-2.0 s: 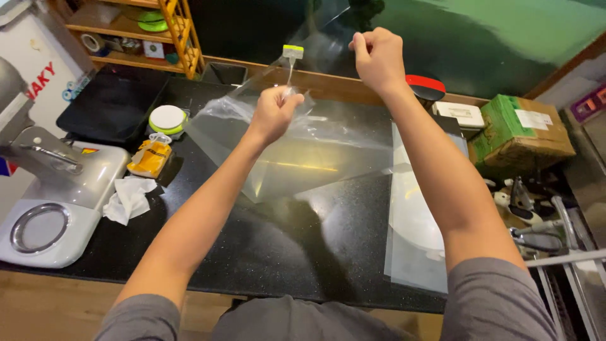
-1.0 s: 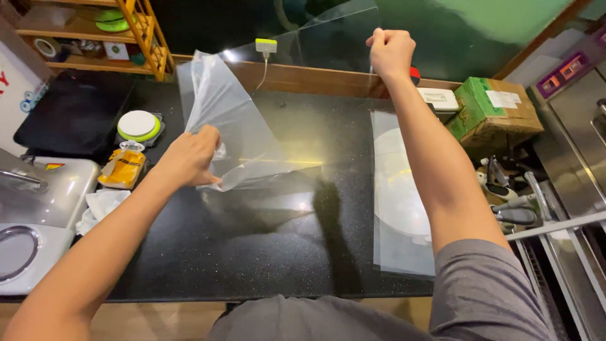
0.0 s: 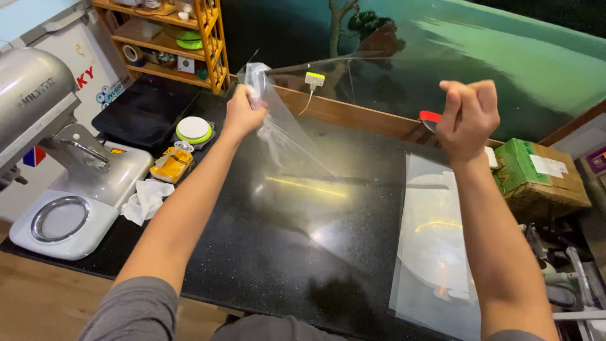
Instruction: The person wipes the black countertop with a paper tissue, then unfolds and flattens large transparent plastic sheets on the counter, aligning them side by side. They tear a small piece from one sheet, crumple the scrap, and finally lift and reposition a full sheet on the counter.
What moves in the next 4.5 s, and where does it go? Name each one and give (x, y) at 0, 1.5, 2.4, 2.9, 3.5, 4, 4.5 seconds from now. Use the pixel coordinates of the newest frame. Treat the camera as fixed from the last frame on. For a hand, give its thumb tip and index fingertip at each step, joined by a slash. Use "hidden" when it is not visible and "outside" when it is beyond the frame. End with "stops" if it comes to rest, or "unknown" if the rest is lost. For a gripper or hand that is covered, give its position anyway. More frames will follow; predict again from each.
large clear plastic sheet: (346, 156) (335, 166) (326, 158) (319, 158) (311, 164) (302, 167) (316, 147)
thin translucent protective film: (270, 123) (302, 98) (281, 80) (258, 73) (232, 85) (230, 85) (216, 94)
left hand: (263, 108)/(258, 101) (304, 94)/(304, 88) (282, 67)/(283, 81) (277, 42)/(279, 65) (240, 47)/(244, 42) (230, 26)/(244, 22) (167, 48)/(179, 51)
right hand: (452, 85)/(445, 86) (309, 121)/(322, 67) (302, 79)/(305, 38) (314, 41)/(310, 56) (306, 58)/(313, 69) (322, 50)/(333, 62) (390, 21)/(388, 44)

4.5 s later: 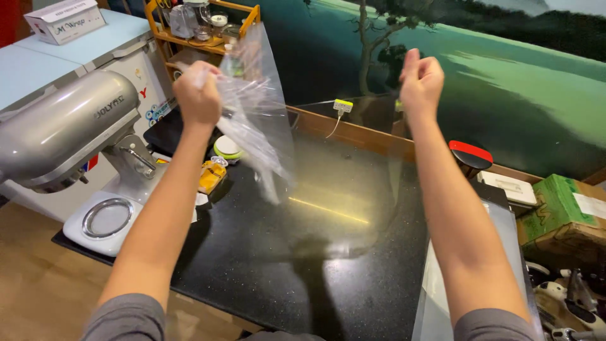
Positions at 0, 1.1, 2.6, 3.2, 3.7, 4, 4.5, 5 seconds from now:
large clear plastic sheet: (336, 166) (354, 123) hidden (384, 190) (387, 183) (389, 192) stops
thin translucent protective film: (248, 114) (236, 158) (234, 219) (259, 232) (243, 253) (288, 217) (351, 198) (333, 196)
left hand: (209, 73)/(219, 76) (176, 151)/(178, 143) (223, 232)/(217, 215) (258, 258)/(249, 244) (235, 237)/(236, 234) (260, 183)/(277, 193) (331, 180)/(336, 182) (346, 197)/(343, 177)
right hand: (412, 52)/(409, 72) (498, 25)/(487, 48) unknown

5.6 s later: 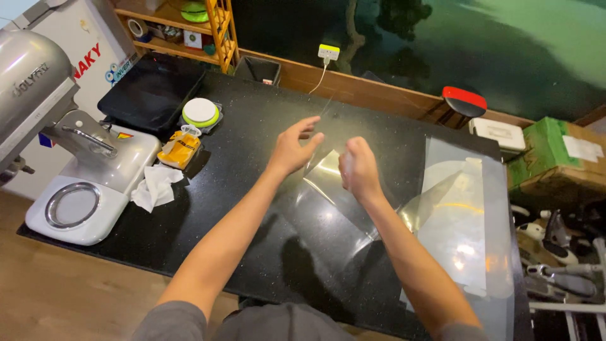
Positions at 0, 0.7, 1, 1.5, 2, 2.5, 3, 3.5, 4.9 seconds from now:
large clear plastic sheet: (365, 189) (344, 144) (332, 117) (339, 122) (344, 129) (384, 141) (409, 169) (364, 176) (376, 143)
thin translucent protective film: (347, 166) (344, 152) outside hidden hidden hidden hidden hidden hidden
left hand: (321, 137)/(316, 114) (337, 131)/(324, 117) (334, 132)/(322, 113) (339, 125)/(324, 115) (293, 118)/(278, 111) (286, 123)/(271, 98) (387, 161)/(376, 143) (334, 157)/(317, 153) (368, 183)/(361, 177)
right hand: (353, 142)/(348, 152) (361, 132)/(348, 142) outside (379, 22)/(382, 17) (430, 149)/(429, 141) (368, 178)/(379, 162) (339, 207)/(350, 193) (349, 225)/(358, 220) (401, 216)/(414, 190)

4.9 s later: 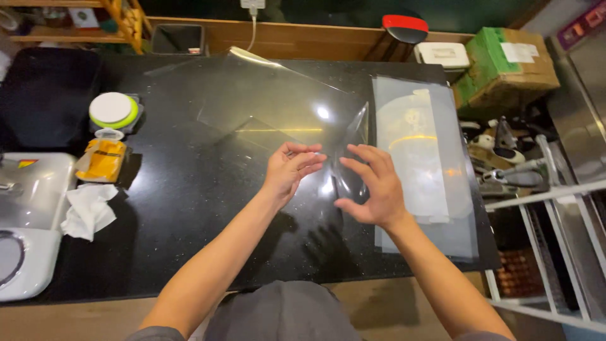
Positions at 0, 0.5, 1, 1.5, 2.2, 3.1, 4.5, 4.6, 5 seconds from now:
large clear plastic sheet: (289, 123) (302, 128) (295, 130) (294, 123) (289, 128) (295, 129) (324, 146) stops
left hand: (310, 153)/(303, 148) (335, 160)/(340, 152) (336, 161)/(341, 154) (325, 163)/(332, 152) (321, 161)/(329, 164) (197, 106)/(166, 91) (271, 137)/(271, 132) (271, 139)/(271, 132) (271, 142)/(275, 135)
right hand: (342, 185)/(348, 157) (341, 168)/(342, 158) (340, 168)/(339, 158) (335, 172)/(332, 149) (328, 169)/(334, 155) (288, 130)/(277, 131) (276, 131)/(273, 120) stops

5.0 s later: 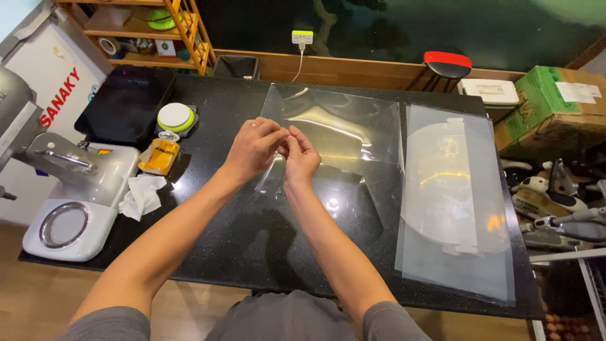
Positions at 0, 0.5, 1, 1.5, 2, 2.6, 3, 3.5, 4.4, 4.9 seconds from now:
large clear plastic sheet: (333, 152) (334, 149) (334, 149) (334, 148) (334, 151) (322, 147) (283, 117) (262, 116) (295, 146) (308, 136)
left hand: (282, 143)/(286, 136) (275, 145)/(285, 130) (283, 148)/(291, 128) (288, 156)/(290, 143) (290, 154)/(291, 142) (273, 108)/(260, 102) (196, 174)/(247, 173) (172, 118)/(218, 119) (274, 140)/(303, 144) (318, 147)/(338, 154)
right hand: (290, 135)/(292, 127) (288, 140)/(288, 126) (294, 142)/(292, 129) (297, 150)/(289, 150) (297, 153)/(290, 155) (288, 143)/(278, 138) (269, 72)/(255, 61) (325, 167)/(329, 166) (353, 201)/(346, 200) (376, 193)/(403, 192)

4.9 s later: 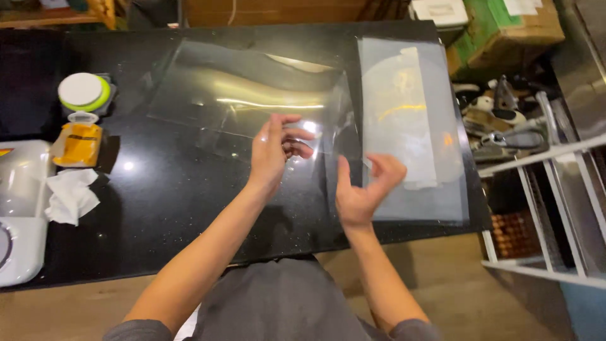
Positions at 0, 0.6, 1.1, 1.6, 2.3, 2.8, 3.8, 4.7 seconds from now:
large clear plastic sheet: (260, 104) (253, 116) (247, 117) (241, 116) (241, 110) (239, 119) (256, 111) (267, 106)
left hand: (273, 116)/(298, 119) (286, 135)/(297, 131) (287, 139)/(299, 140) (279, 137)/(293, 133) (270, 151)/(286, 157) (266, 151)/(281, 155) (264, 145)/(277, 153) (157, 62)/(137, 33)
right hand: (345, 159)/(374, 156) (324, 141)/(325, 128) (297, 151)/(293, 140) (288, 162)/(286, 140) (282, 162)/(273, 151) (278, 165)/(271, 155) (273, 155)/(281, 139) (220, 100)/(221, 93)

